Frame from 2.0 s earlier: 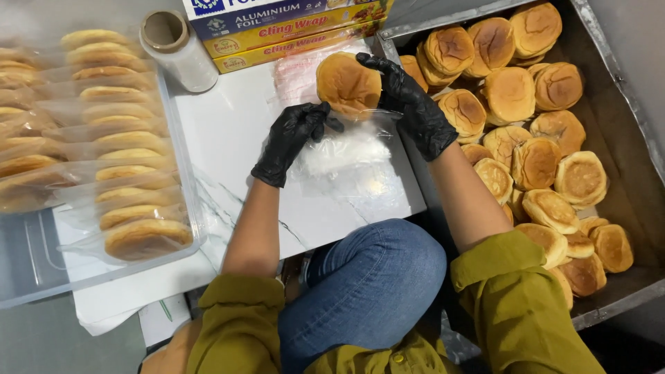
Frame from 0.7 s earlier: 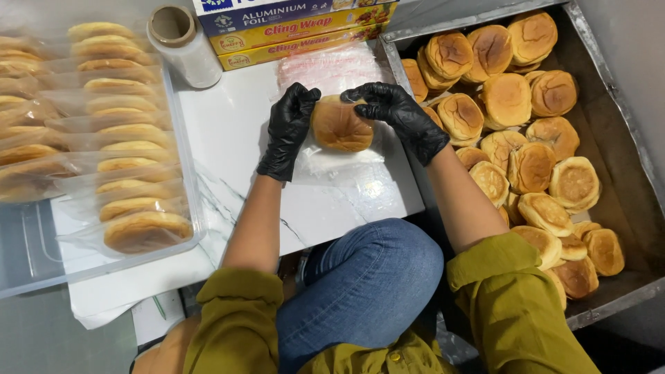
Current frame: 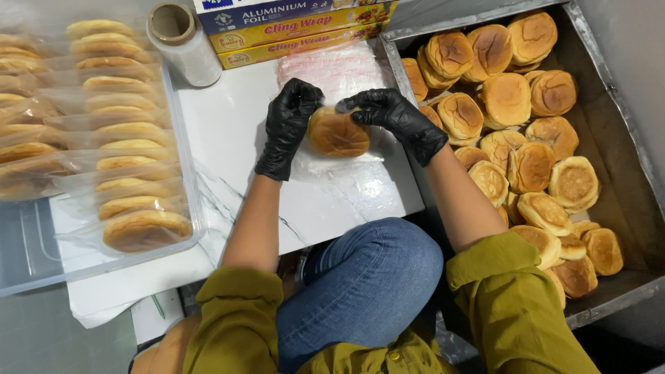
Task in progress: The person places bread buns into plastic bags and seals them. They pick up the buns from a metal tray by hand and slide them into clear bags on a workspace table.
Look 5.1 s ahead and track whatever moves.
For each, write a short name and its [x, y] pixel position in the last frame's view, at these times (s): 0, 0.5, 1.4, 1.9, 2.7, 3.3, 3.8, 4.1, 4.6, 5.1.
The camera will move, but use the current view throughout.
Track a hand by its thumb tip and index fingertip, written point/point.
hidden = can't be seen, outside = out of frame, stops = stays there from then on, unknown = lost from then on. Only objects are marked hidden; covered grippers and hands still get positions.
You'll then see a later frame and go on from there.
round golden bread bun: [338, 132] [354, 85] [348, 82] [353, 89] [347, 97] [341, 103] [349, 105] [354, 95] [345, 92] [335, 93]
clear plastic zip bag: [338, 131] [352, 82] [339, 79] [351, 83] [348, 93] [347, 98] [356, 103] [360, 95] [352, 92] [347, 92]
left hand: [316, 85]/[316, 92] [305, 85]/[312, 69] [332, 110]/[326, 93] [339, 109]/[335, 89] [343, 105]/[333, 82] [340, 105]/[327, 80] [345, 93]/[334, 68] [330, 97]/[333, 89] [330, 85]/[333, 80] [338, 99]/[328, 78]
right hand: [348, 119]/[346, 100] [379, 77]/[379, 61] [390, 75]/[386, 72] [369, 80]/[374, 62] [367, 76]/[370, 75] [364, 77]/[358, 66] [354, 78]/[356, 68] [348, 80]/[356, 69] [369, 80]/[368, 73] [397, 70]/[393, 68]

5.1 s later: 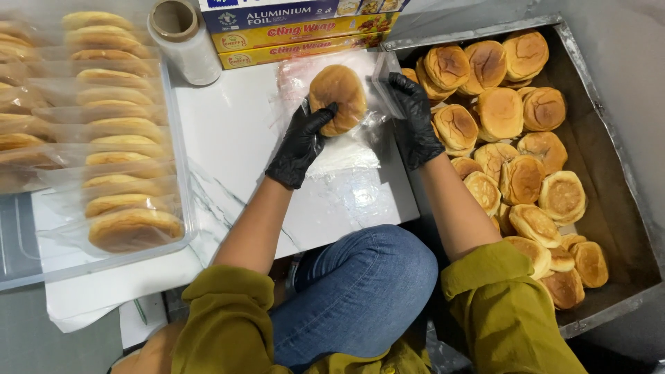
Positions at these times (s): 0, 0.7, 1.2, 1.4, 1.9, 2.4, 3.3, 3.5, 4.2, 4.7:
round golden bread bun: [337, 99] [338, 100] [333, 98] [333, 99] [331, 101] [336, 105] [332, 108] [330, 107] [314, 96] [311, 95]
clear plastic zip bag: [348, 98] [348, 90] [345, 91] [345, 92] [348, 95] [348, 98] [343, 100] [342, 100] [330, 80] [330, 79]
left hand: [339, 104]/[330, 84] [335, 108]/[331, 86] [331, 106]/[328, 87] [330, 108]/[328, 90] [329, 113]/[331, 96] [335, 116]/[338, 96] [334, 117]/[333, 99] [330, 115]/[332, 102] [315, 100]/[314, 86] [312, 99]/[313, 81]
right hand: [398, 79]/[394, 77] [384, 80]/[386, 86] [357, 94]/[368, 80] [369, 88]/[371, 87] [400, 72]/[395, 72] [377, 86]/[378, 78] [371, 80]/[368, 76] [403, 77]/[380, 59] [397, 72]/[390, 61] [400, 70]/[394, 58]

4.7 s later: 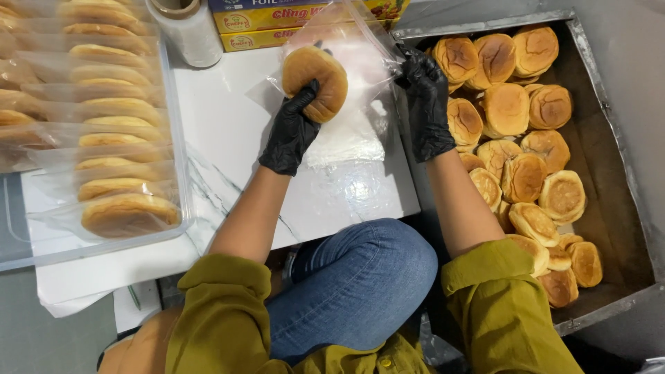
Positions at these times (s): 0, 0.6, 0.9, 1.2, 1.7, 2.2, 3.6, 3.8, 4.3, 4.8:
round golden bread bun: [314, 83] [314, 82] [317, 81] [335, 86] [348, 92] [351, 95] [342, 94] [349, 94] [360, 89] [347, 103]
clear plastic zip bag: [335, 66] [336, 65] [338, 65] [345, 68] [358, 76] [359, 78] [351, 77] [357, 78] [369, 76] [351, 88]
left hand: [315, 87]/[317, 68] [317, 85]/[315, 74] [319, 83]/[316, 71] [315, 67]/[318, 52] [317, 77]/[329, 60] [324, 82]/[333, 60] [316, 72]/[327, 58] [326, 76]/[339, 61] [304, 107]/[323, 88] [326, 78]/[336, 67]
right hand: [409, 60]/[402, 47] [367, 67]/[360, 85] [369, 69]/[364, 85] [387, 56]/[381, 73] [406, 63]/[402, 76] [412, 62]/[380, 61] [375, 77]/[363, 59] [390, 71]/[371, 64] [406, 61]/[385, 58] [382, 76]/[363, 72]

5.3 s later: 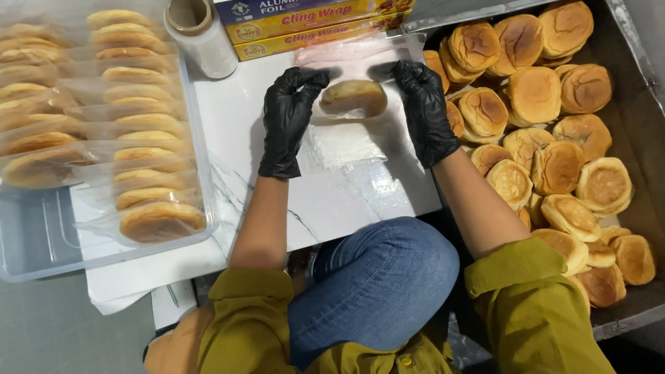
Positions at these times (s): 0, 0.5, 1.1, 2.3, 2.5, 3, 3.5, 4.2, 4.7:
round golden bread bun: [352, 100] [340, 95] [343, 90] [346, 99] [346, 99] [343, 96] [342, 97] [355, 108] [357, 93]
clear plastic zip bag: [352, 90] [345, 88] [347, 88] [349, 96] [349, 97] [346, 91] [346, 91] [352, 104] [354, 85]
left hand: [325, 76]/[330, 70] [317, 80]/[316, 68] [312, 81]/[315, 78] [305, 80]/[298, 50] [304, 91]/[316, 81] [318, 81]/[321, 72] [304, 79]/[310, 76] [288, 63]/[306, 89] [356, 99]/[363, 79]
right hand: [397, 66]/[377, 69] [389, 64]/[385, 59] [391, 59]/[392, 50] [402, 69]/[392, 76] [405, 73]/[388, 76] [384, 82]/[380, 59] [381, 75]/[385, 68] [401, 72]/[400, 84] [409, 74]/[398, 70]

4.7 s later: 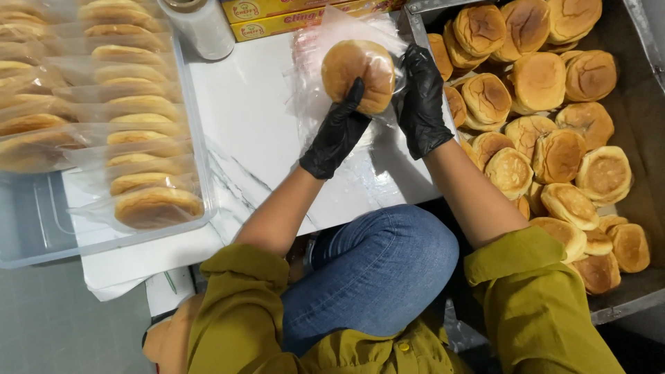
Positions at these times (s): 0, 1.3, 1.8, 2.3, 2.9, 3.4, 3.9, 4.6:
left hand: [357, 82]/[364, 61] [347, 78]/[348, 59] [348, 78]/[349, 58] [352, 84]/[352, 60] [355, 88]/[358, 69] [325, 60]/[338, 43] [340, 72]/[363, 69] [350, 68]/[350, 39]
right hand: [412, 56]/[401, 53] [401, 46]/[408, 43] [401, 44]/[406, 43] [403, 43]/[400, 39] [369, 84]/[383, 44] [356, 84]/[360, 59] [360, 80]/[366, 52] [353, 88]/[360, 58]

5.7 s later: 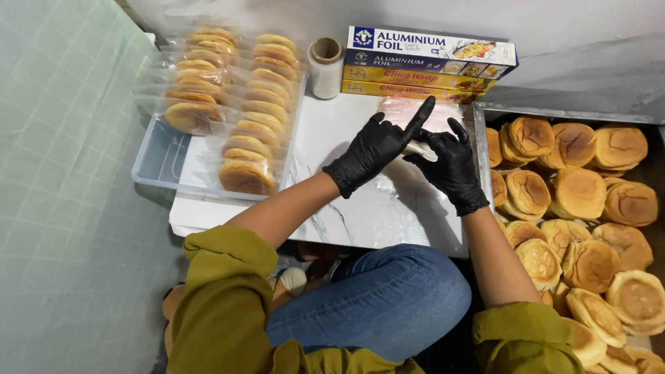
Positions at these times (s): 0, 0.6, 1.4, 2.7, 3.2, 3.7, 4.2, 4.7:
round golden bread bun: [418, 148] [196, 111] [193, 129] [189, 122] [187, 123] stops
clear plastic zip bag: [418, 146] [197, 111] [195, 129] [187, 121] [185, 120] [185, 126] stops
left hand: [391, 131]/[419, 118] [184, 125]/[184, 94] [176, 134]/[181, 124] [192, 132]/[184, 137] [195, 140]/[183, 140] [366, 149]/[361, 131] [426, 153]/[428, 121] [417, 147]/[426, 124]
right hand: [406, 158]/[416, 130] [491, 120]/[504, 105] [490, 128]/[497, 117] [483, 128]/[488, 118] [483, 127]/[488, 119] [483, 127]/[491, 121] [475, 129]/[488, 119] [474, 125]/[479, 119]

